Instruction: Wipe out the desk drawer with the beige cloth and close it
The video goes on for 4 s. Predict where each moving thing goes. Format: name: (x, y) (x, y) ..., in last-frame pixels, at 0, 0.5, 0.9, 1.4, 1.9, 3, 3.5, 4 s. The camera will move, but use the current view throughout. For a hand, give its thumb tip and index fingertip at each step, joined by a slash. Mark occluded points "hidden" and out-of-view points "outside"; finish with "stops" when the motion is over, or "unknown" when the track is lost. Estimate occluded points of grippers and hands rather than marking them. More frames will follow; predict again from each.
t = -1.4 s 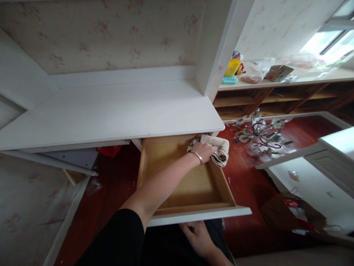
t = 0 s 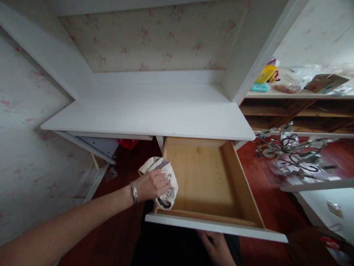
beige patterned cloth: hidden (170, 149) (168, 192) (244, 215) (286, 215) (272, 213) (272, 245) (171, 221)
wooden drawer with white front: (206, 186) (202, 185) (205, 185) (203, 183) (202, 180) (201, 180) (203, 179) (206, 178)

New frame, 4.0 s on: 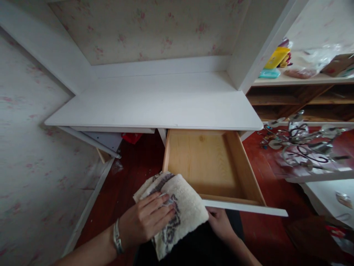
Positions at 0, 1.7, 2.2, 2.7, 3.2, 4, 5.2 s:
beige patterned cloth: (174, 211) (131, 178) (154, 192) (165, 174) (178, 139) (231, 144) (198, 138)
wooden drawer with white front: (209, 170) (206, 156) (204, 142) (201, 139) (201, 134) stops
left hand: (164, 218)/(176, 214) (136, 186)/(130, 181) (153, 194)/(151, 187) (166, 173)/(163, 168) (180, 137)/(174, 132) (233, 141)/(230, 137) (199, 132)/(194, 129)
right hand: (202, 206)/(202, 218) (198, 181)/(203, 193) (195, 147)/(193, 152) (196, 141)/(197, 140) (245, 107)/(251, 107) stops

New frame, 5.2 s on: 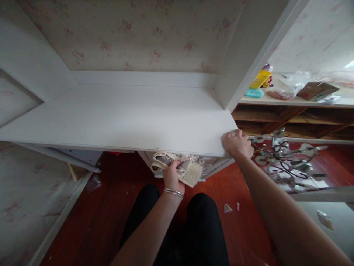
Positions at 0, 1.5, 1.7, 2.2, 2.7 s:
beige patterned cloth: (180, 167) (171, 165) (196, 167) (193, 173) (157, 170)
left hand: (181, 160)/(177, 155) (173, 159)/(171, 156) (197, 162)/(195, 159) (194, 169)/(192, 168) (160, 167)/(155, 163)

